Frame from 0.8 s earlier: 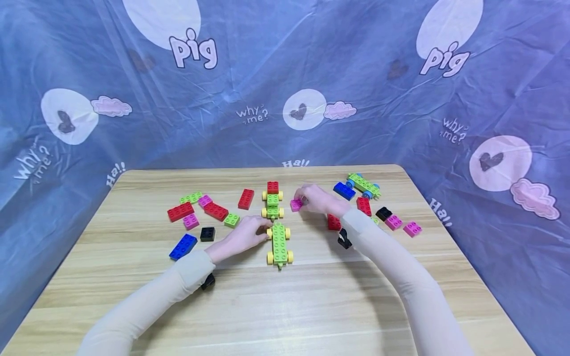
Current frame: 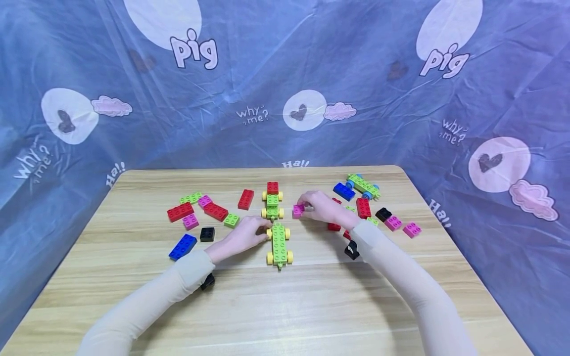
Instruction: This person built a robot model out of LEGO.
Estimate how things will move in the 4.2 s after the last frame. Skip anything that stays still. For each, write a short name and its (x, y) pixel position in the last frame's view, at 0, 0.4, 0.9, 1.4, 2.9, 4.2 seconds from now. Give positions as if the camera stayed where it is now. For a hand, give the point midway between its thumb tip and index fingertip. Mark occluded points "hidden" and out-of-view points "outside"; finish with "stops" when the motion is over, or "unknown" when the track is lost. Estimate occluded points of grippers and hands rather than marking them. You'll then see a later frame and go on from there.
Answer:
small pink square brick: (298, 211) (297, 215) (291, 223) (285, 229) (279, 232) (278, 232)
right hand: (304, 212) (302, 217) (297, 226) (291, 231) (284, 236) (284, 237)

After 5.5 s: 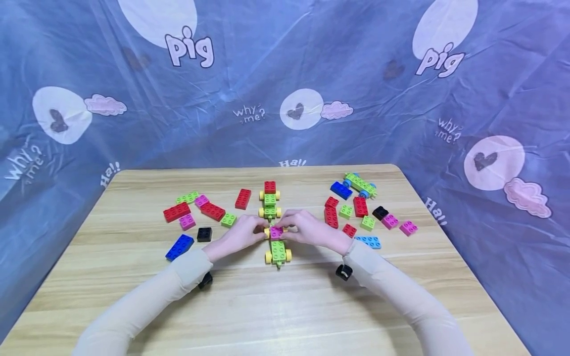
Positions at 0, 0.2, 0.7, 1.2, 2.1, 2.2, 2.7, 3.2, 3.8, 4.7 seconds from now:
left hand: (273, 234) (273, 234) (273, 234) (273, 234) (273, 234) (273, 233) (273, 234) (270, 228) (207, 185) (189, 194)

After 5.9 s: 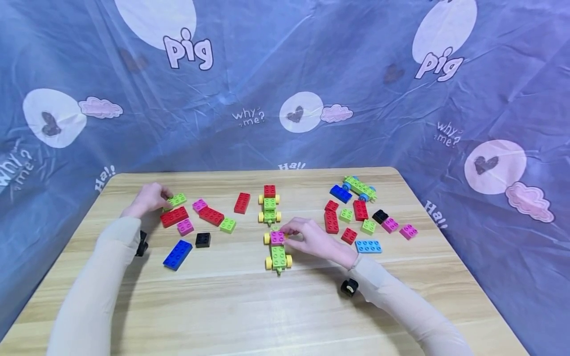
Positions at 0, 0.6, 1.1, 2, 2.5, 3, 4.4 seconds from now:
lime green rectangular brick: (174, 201) (174, 198) (176, 191) (215, 209) (239, 231) (258, 236) (272, 237)
left hand: (173, 203) (172, 201) (175, 194) (216, 213) (241, 235) (262, 240) (280, 237)

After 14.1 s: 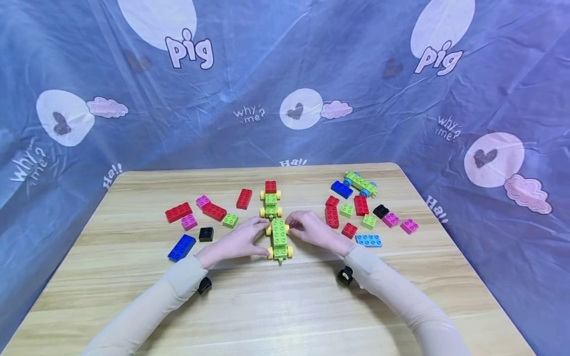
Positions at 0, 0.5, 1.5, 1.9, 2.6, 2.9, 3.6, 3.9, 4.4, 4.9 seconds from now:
small red square brick: (331, 201) (331, 201) (331, 201) (332, 201) (329, 199) (328, 196) (316, 198) (311, 202) (302, 209) (295, 211)
right hand: (292, 230) (294, 229) (339, 196) (340, 199) (338, 198) (336, 195) (323, 198) (319, 203) (310, 210) (303, 213)

